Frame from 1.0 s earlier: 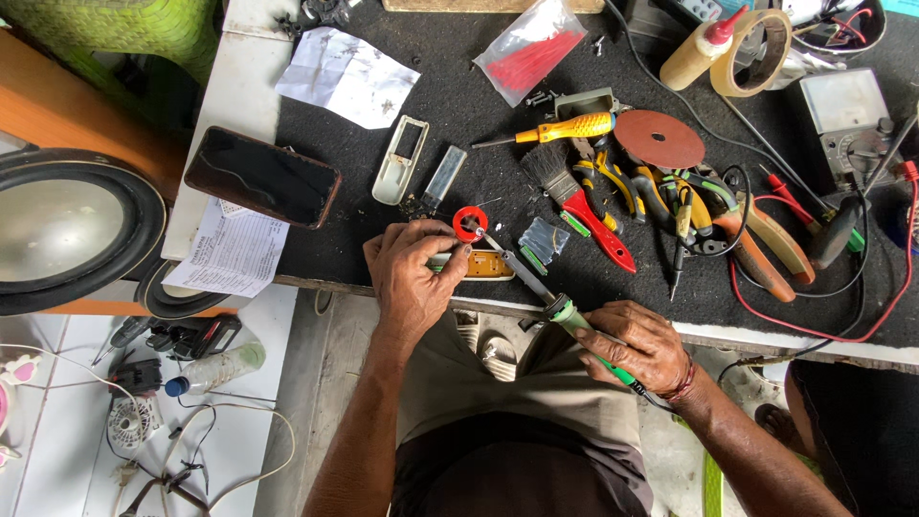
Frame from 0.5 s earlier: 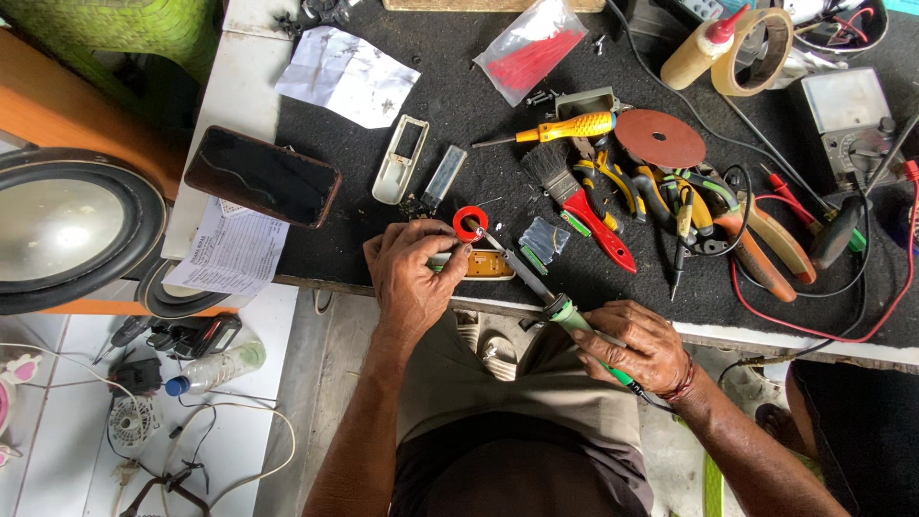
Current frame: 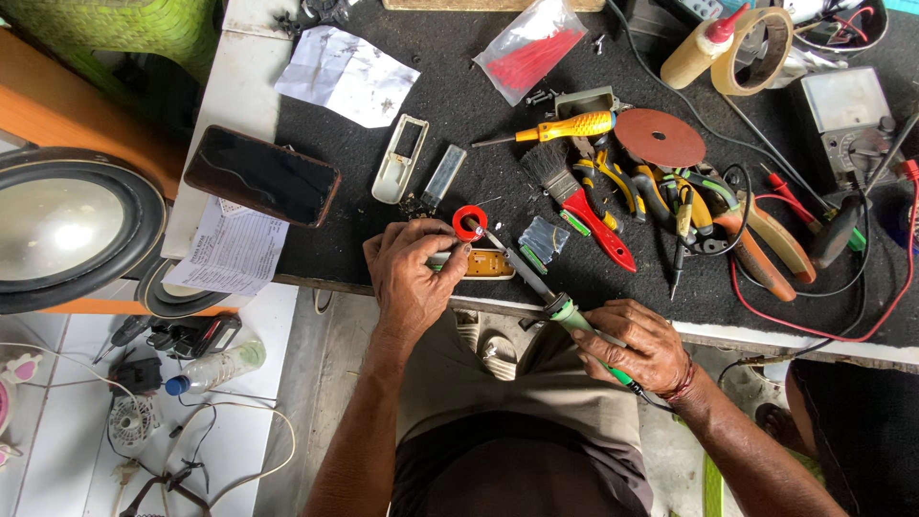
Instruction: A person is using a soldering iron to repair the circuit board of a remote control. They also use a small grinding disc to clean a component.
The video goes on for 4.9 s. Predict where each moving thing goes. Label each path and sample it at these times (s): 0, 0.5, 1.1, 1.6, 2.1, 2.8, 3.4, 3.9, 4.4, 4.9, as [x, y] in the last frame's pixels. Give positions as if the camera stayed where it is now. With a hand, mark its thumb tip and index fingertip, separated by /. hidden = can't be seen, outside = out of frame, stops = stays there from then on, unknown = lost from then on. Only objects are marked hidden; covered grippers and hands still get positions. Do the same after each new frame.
green-handled soldering iron: [564, 312] [566, 310] [570, 306] [572, 306] [572, 305] [572, 305] [573, 304] [573, 304] [573, 303] [598, 300]
right hand: [584, 353]/[575, 340] [585, 353]/[576, 341] [588, 349]/[579, 337] [589, 347]/[579, 334] [590, 346]/[579, 333] [591, 347]/[580, 334] [591, 348]/[580, 333] [591, 347]/[579, 333] [590, 345]/[580, 332] [613, 347]/[607, 329]

